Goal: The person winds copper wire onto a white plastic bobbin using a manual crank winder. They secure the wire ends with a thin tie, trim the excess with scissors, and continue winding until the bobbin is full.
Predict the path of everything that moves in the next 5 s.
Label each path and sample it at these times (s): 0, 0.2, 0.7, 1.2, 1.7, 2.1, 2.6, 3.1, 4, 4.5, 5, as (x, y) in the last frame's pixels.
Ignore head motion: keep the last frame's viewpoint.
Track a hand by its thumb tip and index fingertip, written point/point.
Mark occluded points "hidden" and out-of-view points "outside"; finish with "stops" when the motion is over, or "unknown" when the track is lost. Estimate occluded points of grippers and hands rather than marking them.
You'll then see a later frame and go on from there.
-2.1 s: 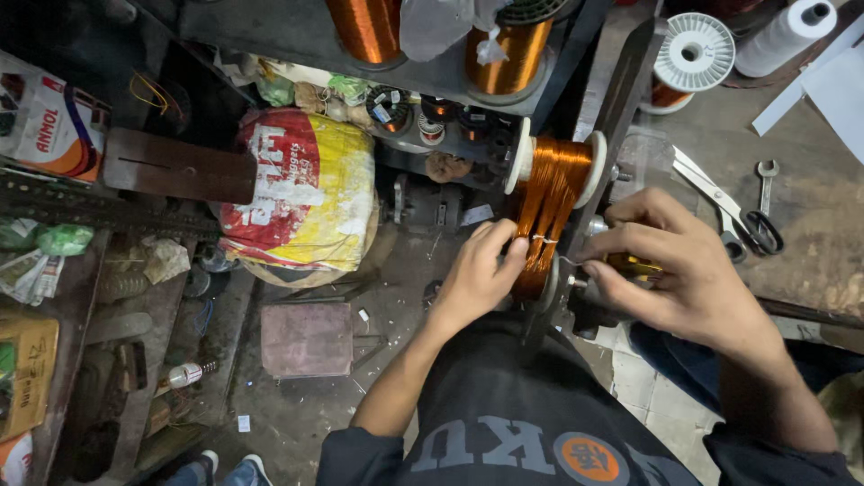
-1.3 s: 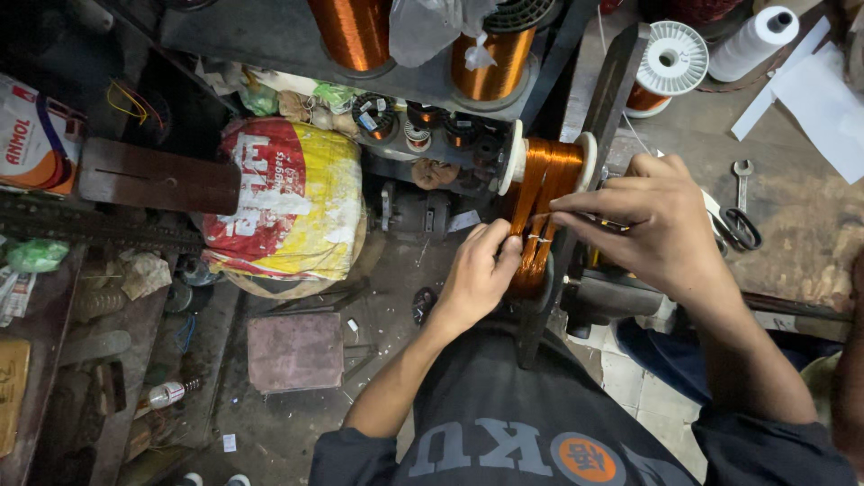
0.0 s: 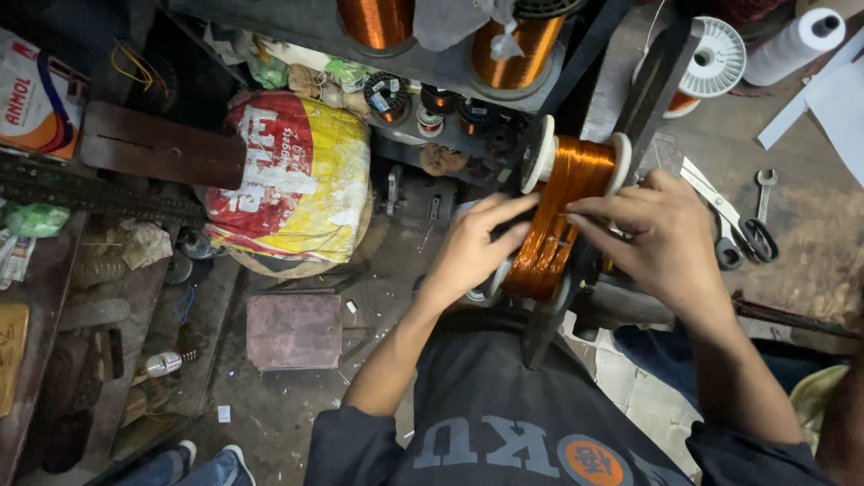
white bobbin former with copper coil: (562, 216) (564, 219) (565, 211) (565, 211) (565, 211) (565, 211) (568, 194) (567, 204) (579, 206) stops
thin white tie thread: (563, 215) (566, 221) (534, 223) (551, 227) (569, 235) (546, 220) (547, 229) (543, 221) (549, 219) (562, 218) (560, 218)
left hand: (525, 228)/(531, 198) (535, 224)/(539, 207) (497, 226)/(496, 213) (514, 237)/(525, 230) (560, 239)/(555, 225) (520, 226)/(520, 213) (531, 233)/(531, 220) (522, 242)/(524, 232) (542, 226)/(545, 197) (551, 218)/(555, 205) (550, 216)/(550, 202)
right hand: (578, 225)/(579, 204) (583, 233)/(582, 210) (594, 248)/(589, 225) (577, 252)/(582, 231) (580, 252)/(583, 226) (573, 238)/(575, 216) (572, 240)/(549, 201) (572, 236)/(558, 204) (563, 233)/(564, 217) (572, 221)/(572, 208) (571, 227)/(573, 213)

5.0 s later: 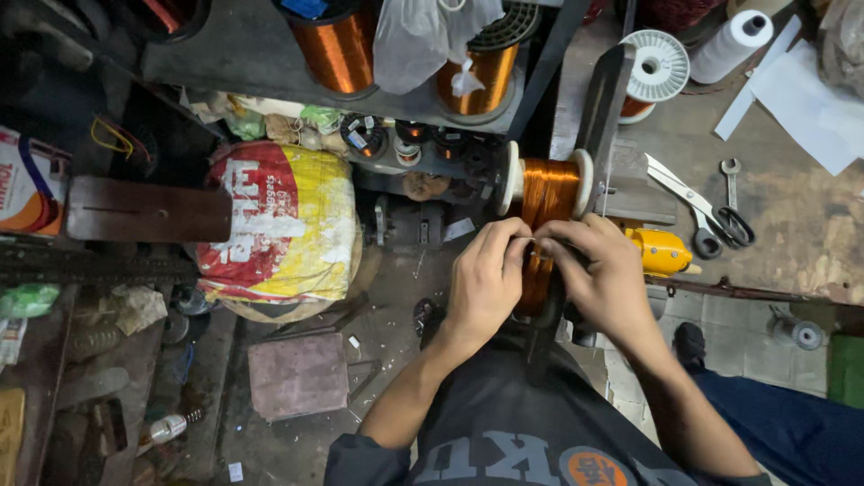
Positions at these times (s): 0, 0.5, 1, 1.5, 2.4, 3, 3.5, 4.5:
thin white tie thread: (533, 239) (533, 237) (525, 242) (541, 258) (562, 247) (553, 250) (547, 260) (607, 265)
black-handled scissors: (702, 205) (702, 205) (702, 205) (702, 205) (693, 223) (727, 226) (611, 422) (556, 401)
left hand: (523, 239)/(521, 226) (530, 252)/(525, 238) (497, 245)/(495, 228) (508, 253)/(498, 228) (511, 271)/(510, 262) (504, 286)/(500, 276) (501, 295)/(495, 285) (536, 287)/(532, 278)
right hand: (546, 246)/(545, 232) (550, 249)/(548, 241) (558, 257)/(562, 245) (571, 293)/(577, 287) (691, 249)/(702, 235) (736, 271)/(755, 252) (648, 483)/(600, 450) outside/(555, 411)

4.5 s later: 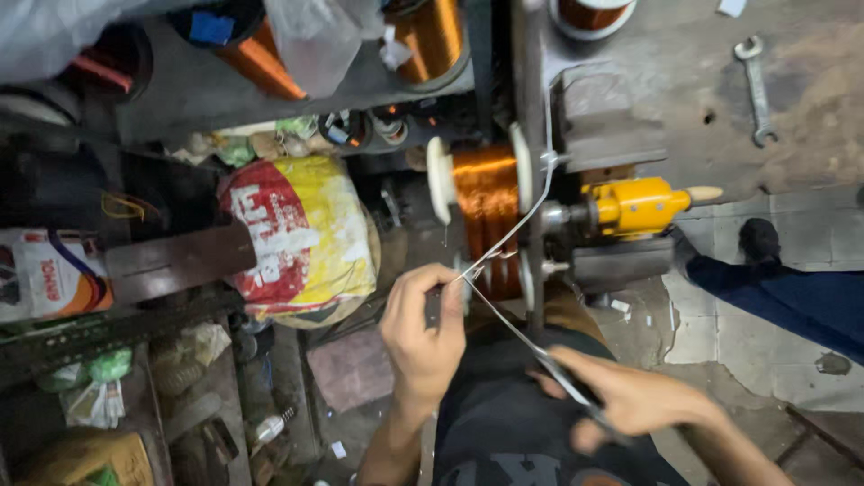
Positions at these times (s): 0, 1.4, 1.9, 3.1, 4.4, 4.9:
white bobbin former with copper coil: (490, 216) (440, 197) (451, 229) (457, 192) (457, 148) (456, 154)
thin white tie thread: (499, 244) hidden (453, 61) (453, 61) (453, 61) hidden
black-handled scissors: (543, 356) (724, 135) stops
left hand: (460, 272)/(451, 264) (530, 232)/(420, 236) (520, 255)/(412, 274) (516, 198)/(444, 227) (501, 191)/(435, 203) (497, 193)/(443, 208)
right hand: (583, 451)/(544, 367) (512, 60)/(447, 130) (472, 181)/(416, 195) (454, 147)/(433, 163) (432, 97)/(423, 131) (438, 117)/(428, 116)

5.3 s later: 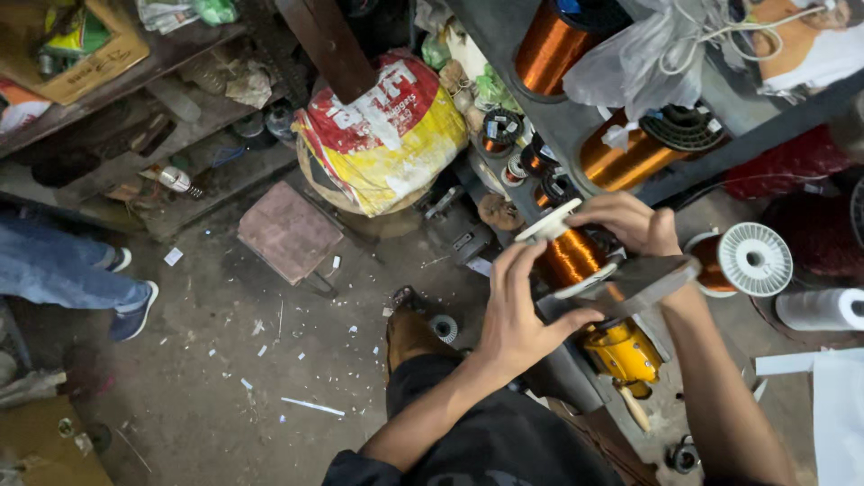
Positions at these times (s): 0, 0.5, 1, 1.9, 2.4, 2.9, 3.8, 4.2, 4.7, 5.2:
white bobbin former with copper coil: (568, 254) (562, 259) (573, 250) (534, 271) (545, 269) (539, 280) (552, 272) (553, 278) (539, 282) (542, 257)
left hand: (592, 317)/(540, 244) (583, 304)/(540, 244) (600, 300)/(566, 235) (471, 313)/(478, 258) (527, 315)/(506, 252) (526, 316)/(508, 259) (500, 334)/(477, 284) (463, 318)/(473, 295) (476, 299)/(478, 290) (486, 278)/(488, 277)
right hand: (669, 214)/(577, 225) (624, 191)/(565, 234) (641, 171)/(582, 217) (567, 230)/(528, 223) (605, 255)/(542, 237) (572, 277)/(529, 255) (670, 200)/(658, 204) (731, 166)/(665, 197) (698, 150)/(619, 198) (612, 218)/(593, 206)

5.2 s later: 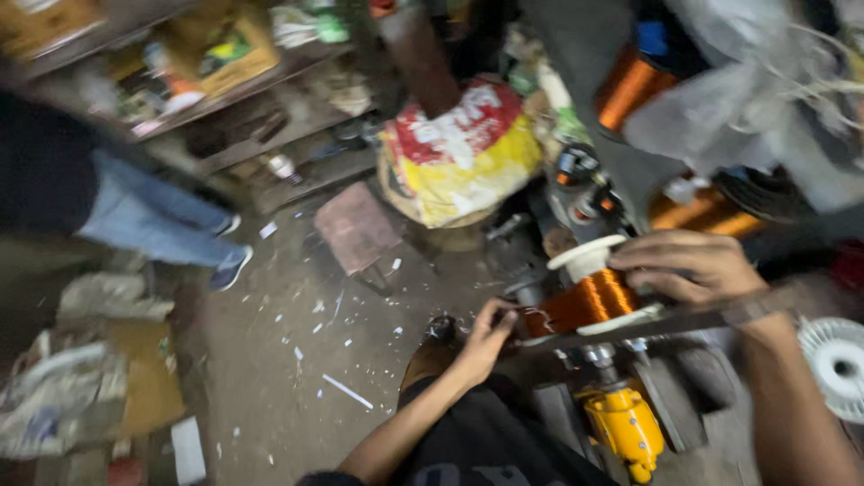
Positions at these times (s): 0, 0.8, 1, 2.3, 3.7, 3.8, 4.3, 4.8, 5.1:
white bobbin former with copper coil: (574, 304) (626, 352) (645, 336) (612, 339) (620, 314) (609, 313) (598, 324) (621, 315) (617, 312)
yellow hand-crank winder: (624, 425) (624, 425) (624, 425) (624, 425) (624, 425) (624, 425) (647, 444) (662, 432) (643, 424)
left hand: (512, 314)/(515, 313) (593, 323)/(597, 327) (570, 342)/(570, 333) (485, 311)/(488, 319) (486, 321)/(484, 331) (483, 320)/(486, 324) (470, 326)/(467, 336) (475, 325)/(473, 333) (474, 323)/(474, 330)
right hand: (643, 278)/(626, 261) (542, 259)/(543, 251) (592, 247)/(581, 255) (507, 364)/(542, 378) (659, 399)/(730, 399) (686, 443)/(722, 440) outside outside outside

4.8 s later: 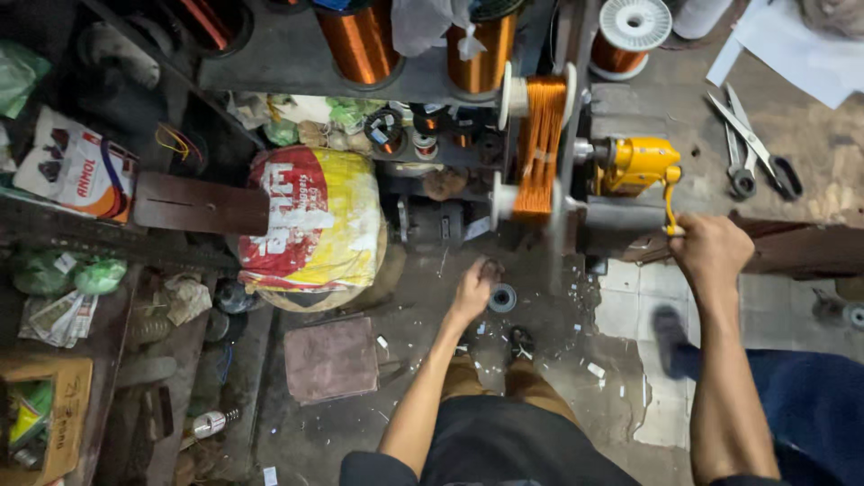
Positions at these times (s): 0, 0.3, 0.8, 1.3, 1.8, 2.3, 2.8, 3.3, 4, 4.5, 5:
white bobbin former with copper coil: (539, 149) (536, 148) (540, 171) (545, 192) (534, 147) (538, 166) (538, 166) (533, 153) (533, 183) (528, 159) (534, 152)
yellow hand-crank winder: (640, 163) (623, 159) (617, 161) (636, 170) (634, 154) (632, 150) (638, 164) (634, 151) (630, 161) (636, 156) (632, 148)
right hand: (675, 236)/(679, 228) (692, 223)/(702, 232) (756, 197)/(752, 183) (723, 142)/(720, 135) (679, 191)/(675, 193) (732, 204)/(727, 208) (735, 129)/(730, 123) (676, 189)/(674, 194) (751, 155)/(743, 156) (678, 150)/(676, 147) (697, 217)/(688, 219)

